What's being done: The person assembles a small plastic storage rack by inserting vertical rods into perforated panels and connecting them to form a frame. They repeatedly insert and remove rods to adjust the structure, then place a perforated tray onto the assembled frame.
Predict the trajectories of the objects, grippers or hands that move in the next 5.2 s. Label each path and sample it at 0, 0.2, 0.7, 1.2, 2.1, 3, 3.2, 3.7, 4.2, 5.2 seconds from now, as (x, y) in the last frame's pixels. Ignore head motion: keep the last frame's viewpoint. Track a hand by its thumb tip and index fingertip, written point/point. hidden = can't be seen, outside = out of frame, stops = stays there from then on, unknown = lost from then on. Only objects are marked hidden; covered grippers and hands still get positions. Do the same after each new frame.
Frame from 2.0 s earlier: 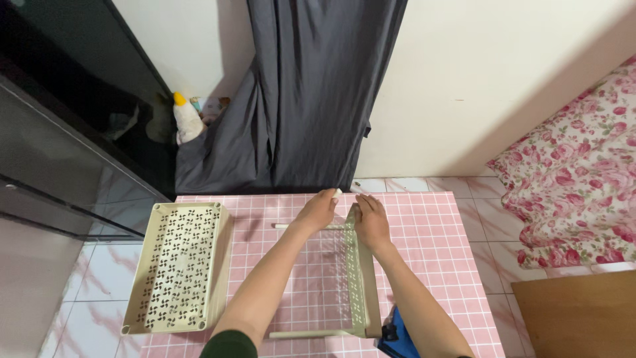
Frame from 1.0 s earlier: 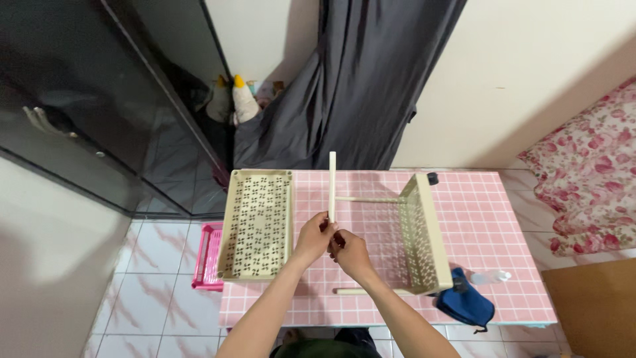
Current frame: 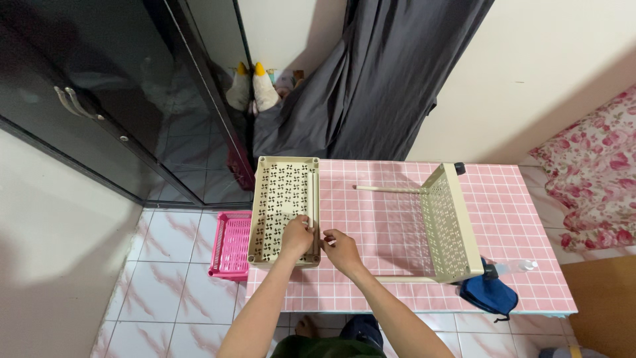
beige perforated tray with black wheels: (449, 224) (449, 224) (449, 224) (443, 225) (445, 213) (396, 224) (392, 224) (395, 224) stops
cream plastic rod: (397, 279) (397, 279) (397, 279) (395, 280) (374, 218) (345, 182) (345, 182) (345, 182) (347, 180) (349, 168)
cream plastic rod: (388, 189) (388, 189) (388, 189) (388, 189) (419, 134) (460, 176) stops
left hand: (311, 229)/(307, 220) (312, 230)/(306, 220) (324, 226)/(313, 212) (367, 269)/(357, 256) (365, 211)/(352, 202) (349, 227)/(348, 216) (345, 224)/(342, 214) (348, 216)/(338, 201) (349, 199)/(343, 190) (353, 191)/(346, 191)
right hand: (321, 242)/(326, 233) (321, 243)/(326, 234) (359, 230)/(367, 219) (444, 224)/(463, 210) (457, 212)/(458, 211) (396, 248)/(396, 239) (390, 249)/(393, 240) (385, 254)/(390, 270) (349, 230)/(348, 205) (351, 216)/(351, 203)

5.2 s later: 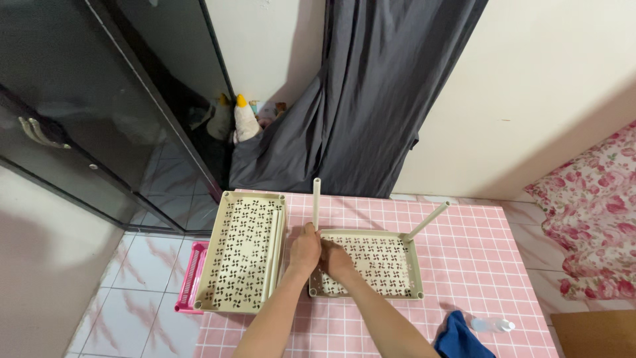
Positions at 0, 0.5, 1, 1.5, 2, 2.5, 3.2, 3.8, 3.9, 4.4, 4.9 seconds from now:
cream plastic rod: (316, 206) (296, 210) (273, 244) (269, 248) (266, 249) (268, 258) stops
cream plastic rod: (428, 220) (428, 220) (428, 220) (428, 220) (428, 220) (428, 220) (426, 221) (421, 223) (421, 222) (404, 201) (335, 221)
left hand: (319, 231)/(312, 230) (294, 262)/(293, 251) (262, 277)/(264, 272) (260, 280)/(264, 268) (267, 278)/(260, 258) (355, 270)/(345, 247) (404, 280)/(401, 253) (400, 277)/(403, 253) (401, 280)/(405, 253) (392, 244)/(387, 235) (342, 258)/(334, 247)
right hand: (318, 257)/(320, 242) (295, 239)/(299, 235) (262, 261)/(273, 259) (263, 263)/(272, 258) (277, 258)/(285, 252) (369, 254)/(375, 252) (407, 240)/(413, 237) (404, 240)/(410, 239) (405, 240)/(409, 238) (399, 245)/(400, 243) (341, 275)/(339, 268)

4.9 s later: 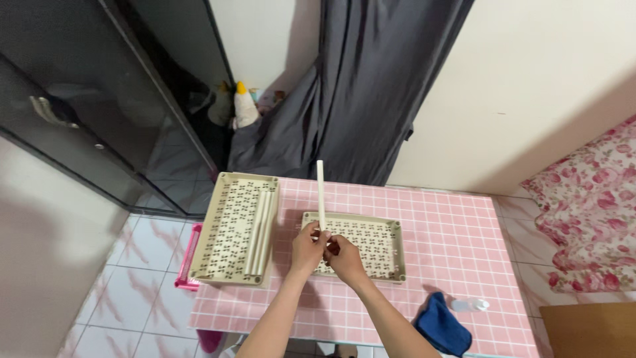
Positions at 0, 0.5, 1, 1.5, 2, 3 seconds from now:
cream plastic rod: (321, 198) (251, 210) (253, 226) (252, 226) (249, 232) (249, 232)
left hand: (327, 233)/(321, 224) (253, 237)/(250, 230) (251, 248)/(248, 239) (255, 247)/(246, 234) (306, 259)/(303, 244) (301, 238)/(298, 229)
right hand: (326, 249)/(325, 244) (267, 254)/(276, 241) (269, 257)/(280, 244) (275, 256)/(288, 244) (365, 255)/(374, 246) (430, 264)/(423, 243)

